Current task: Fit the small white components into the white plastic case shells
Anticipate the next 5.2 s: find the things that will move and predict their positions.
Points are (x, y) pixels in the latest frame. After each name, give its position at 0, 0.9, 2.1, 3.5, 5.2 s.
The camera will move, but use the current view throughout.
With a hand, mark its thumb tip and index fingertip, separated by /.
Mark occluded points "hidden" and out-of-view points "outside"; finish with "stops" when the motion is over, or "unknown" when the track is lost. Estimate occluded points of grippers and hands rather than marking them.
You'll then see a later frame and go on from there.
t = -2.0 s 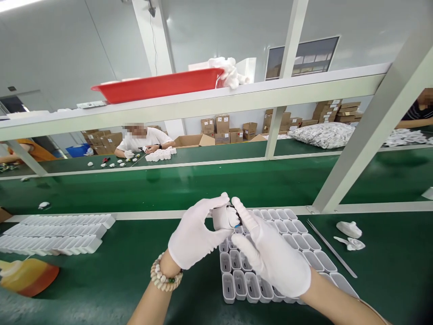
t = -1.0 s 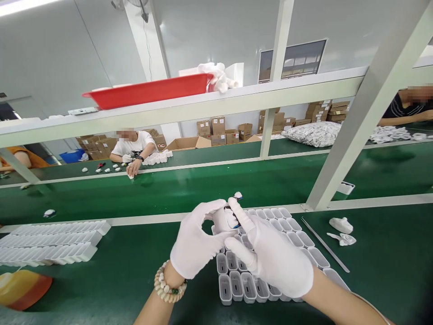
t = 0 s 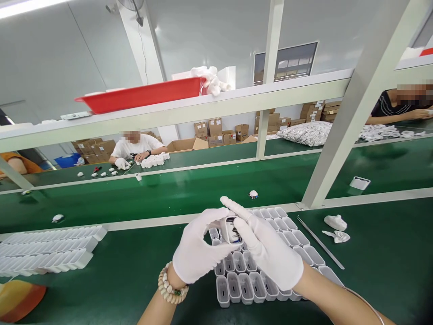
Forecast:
white plastic case shell: (231, 230) (248, 205) (253, 190) stops
white plastic case shell: (214, 234) (214, 234) (212, 235) (214, 254) (222, 226)
small white component: (254, 194) (254, 194) hidden (219, 253) (228, 227)
left hand: (236, 243)/(233, 216) (202, 238)/(210, 234) (210, 243)/(213, 245) (207, 264)/(221, 217) (235, 232)/(229, 206)
right hand: (233, 222)/(221, 202) (242, 197)/(238, 202) unknown

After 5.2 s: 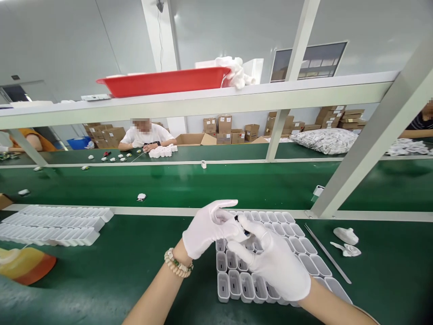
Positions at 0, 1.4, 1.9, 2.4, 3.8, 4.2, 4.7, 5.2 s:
white plastic case shell: (230, 223) hidden (265, 199) stops
white plastic case shell: (221, 245) hidden (217, 233) (220, 226) (227, 227) (226, 227) (227, 229) (230, 226)
small white component: (141, 197) (141, 197) (141, 197) (156, 200) (247, 228) (243, 230) (241, 231) (241, 227)
left hand: (244, 231)/(238, 204) (222, 238)/(216, 234) (217, 229)/(204, 233) (226, 240)/(221, 224) (219, 235)/(234, 221) (218, 233)/(227, 234) (221, 237)/(224, 239) (231, 239)/(236, 218)
right hand: (231, 244)/(229, 228) (237, 194)/(239, 189) (181, 200)/(181, 196) (175, 196)/(176, 194) (241, 242)/(230, 218) (240, 239)/(231, 218) (238, 241)/(229, 229) (235, 239)/(232, 220)

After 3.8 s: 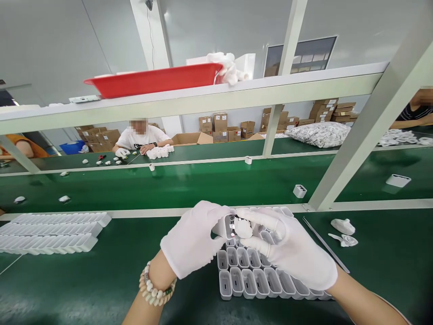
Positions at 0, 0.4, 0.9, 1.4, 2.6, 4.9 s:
white plastic case shell: (226, 226) (225, 225) (225, 227) (229, 224) (236, 223) (295, 184)
left hand: (218, 234)/(233, 219) (217, 231)/(226, 232) (221, 236)/(223, 238) (231, 237)/(235, 216) (251, 238)/(244, 222) (227, 253)/(216, 249)
right hand: (240, 239)/(229, 216) (240, 236)/(230, 216) (238, 239)/(229, 227) (235, 237)/(231, 218) (239, 210)/(238, 225) outside

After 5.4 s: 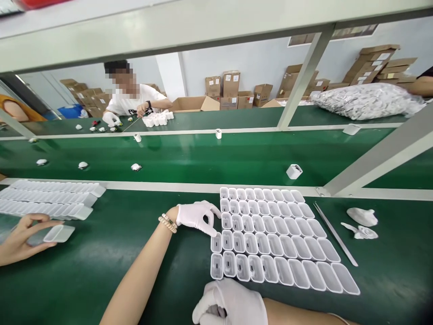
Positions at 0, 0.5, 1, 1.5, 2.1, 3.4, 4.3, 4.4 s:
white plastic case shell: (216, 242) (216, 242) (216, 242) (216, 242) (216, 242) (149, 180) (115, 198) (116, 222)
left hand: (215, 238)/(207, 234) (218, 239)/(209, 233) (208, 199)/(214, 194) (215, 192)/(223, 185) (216, 194)/(225, 189) (172, 193)/(152, 181) (152, 199)/(146, 177) (156, 214)/(159, 196)

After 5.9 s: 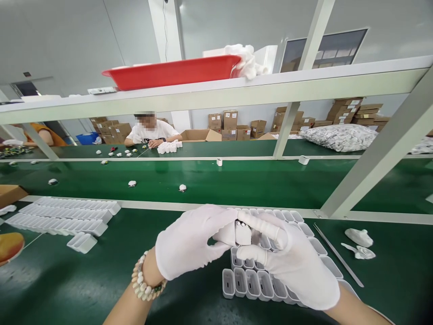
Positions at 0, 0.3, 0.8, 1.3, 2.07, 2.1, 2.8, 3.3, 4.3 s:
white plastic case shell: (227, 233) (231, 229) (230, 194) (267, 194) (369, 195) stops
white plastic case shell: (229, 283) (229, 283) (229, 283) (228, 281) (219, 222) (221, 222) (228, 226) (230, 224) (238, 224)
small white component: (183, 188) (183, 188) (183, 188) (183, 188) (210, 191) (212, 190) (251, 227) (248, 224) (248, 216)
left hand: (223, 237)/(245, 220) (233, 235)/(249, 208) (227, 239)/(218, 200) (234, 315)/(228, 280) (220, 232)/(226, 215) (222, 229)/(229, 212) (217, 228)/(236, 211) (216, 223)/(232, 225) (231, 230)/(239, 212)
right hand: (236, 248)/(229, 215) (234, 250)/(233, 224) (229, 193)/(228, 191) (235, 191)/(238, 187) (211, 185)/(212, 186) (212, 184)/(212, 186) (245, 238)/(237, 217) (244, 240)/(233, 227) (240, 241)/(236, 239)

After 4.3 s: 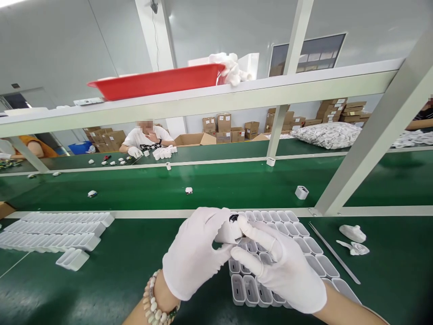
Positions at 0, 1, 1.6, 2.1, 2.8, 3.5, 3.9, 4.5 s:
white plastic case shell: (229, 231) (239, 243) (248, 238) (254, 217) (256, 187) (272, 191) stops
small white component: (236, 224) (249, 239) (250, 239) hidden hidden hidden hidden hidden
white plastic case shell: hidden hidden hidden hidden (229, 217) (227, 211) (220, 203) (226, 219)
small white component: (189, 190) (189, 190) (189, 190) (189, 190) (189, 190) (234, 191) (233, 199) (232, 229)
left hand: (225, 236)/(232, 218) (235, 245)/(249, 230) (254, 266)/(244, 218) (237, 232)/(231, 200) (223, 229)/(229, 224) (221, 212)/(222, 217) (217, 205)/(215, 207) (222, 232)/(232, 211)
right hand: (234, 247)/(230, 246) (238, 245)/(243, 240) (235, 255)/(230, 227) (249, 204)/(254, 221) (252, 186)/(257, 190) (242, 193)/(242, 190) unknown

